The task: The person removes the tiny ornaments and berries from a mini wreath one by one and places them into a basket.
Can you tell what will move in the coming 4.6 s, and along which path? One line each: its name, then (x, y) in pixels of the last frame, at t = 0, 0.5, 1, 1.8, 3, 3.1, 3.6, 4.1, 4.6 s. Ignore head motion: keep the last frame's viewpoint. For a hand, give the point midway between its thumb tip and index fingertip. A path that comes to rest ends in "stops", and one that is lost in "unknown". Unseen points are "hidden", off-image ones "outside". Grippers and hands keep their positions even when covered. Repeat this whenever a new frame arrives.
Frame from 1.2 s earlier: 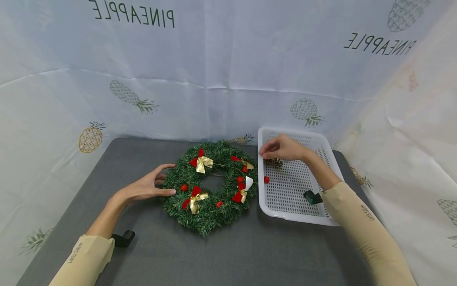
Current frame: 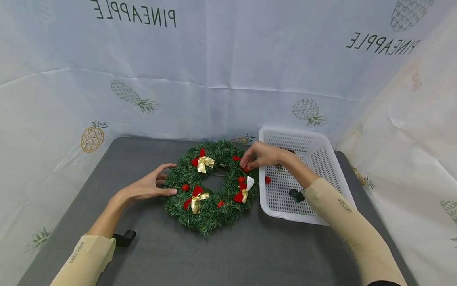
small red berry ball: (246, 168) (246, 168) (246, 167) (245, 167) (248, 160) (250, 158) (262, 156) (271, 161) (275, 168)
right hand: (244, 169) (245, 170) (245, 171) (244, 171) (248, 163) (250, 162) (262, 159) (271, 165) (277, 172)

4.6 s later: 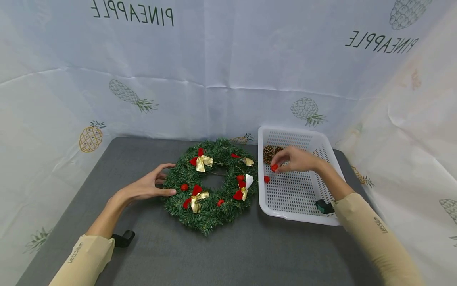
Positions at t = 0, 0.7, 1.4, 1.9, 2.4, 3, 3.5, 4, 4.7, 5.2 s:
small red berry ball: (274, 168) (277, 173) (280, 182) stops
right hand: (275, 171) (278, 176) (277, 173) (273, 168) (265, 165) (250, 168) (240, 176) (239, 180) (239, 180) (240, 173)

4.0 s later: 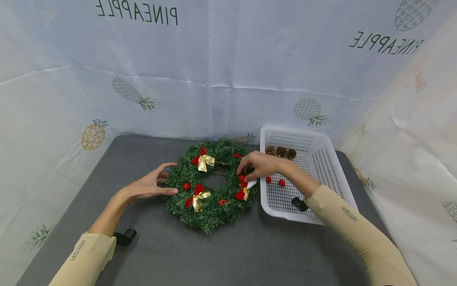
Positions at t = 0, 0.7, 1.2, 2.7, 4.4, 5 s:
small red berry ball: (242, 178) (242, 177) (242, 170) (272, 167) (271, 185) (270, 187)
right hand: (241, 180) (241, 180) (242, 173) (273, 171) (273, 188) (272, 189)

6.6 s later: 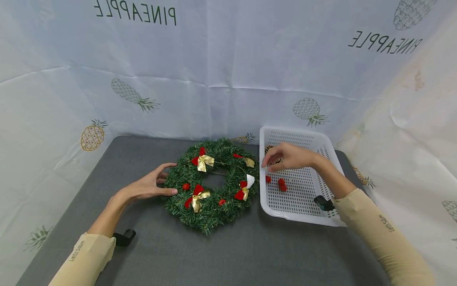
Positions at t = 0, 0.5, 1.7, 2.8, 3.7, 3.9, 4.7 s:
small red berry ball: (221, 202) (221, 202) (221, 202) (223, 203) (233, 184) (240, 176) (271, 167)
right hand: (266, 171) (255, 173) (222, 199) (222, 208) (230, 188) (238, 180) (271, 170)

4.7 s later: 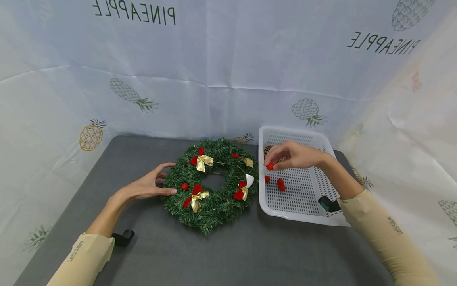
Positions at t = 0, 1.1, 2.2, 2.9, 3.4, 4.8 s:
small red berry ball: (270, 167) (271, 181) (268, 185) (272, 188) stops
right hand: (270, 170) (272, 183) (269, 183) (270, 169) (267, 162) (225, 156)

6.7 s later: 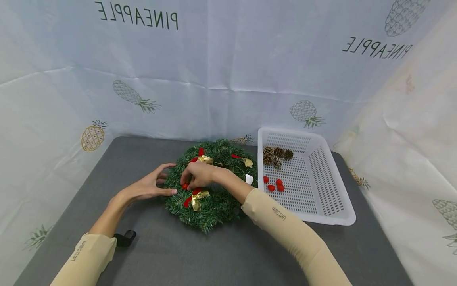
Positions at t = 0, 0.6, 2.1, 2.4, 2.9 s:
small red berry ball: (185, 186) (191, 175) (256, 153) (266, 157) (275, 170)
right hand: (182, 189) (189, 178) (257, 156) (267, 160) (276, 172)

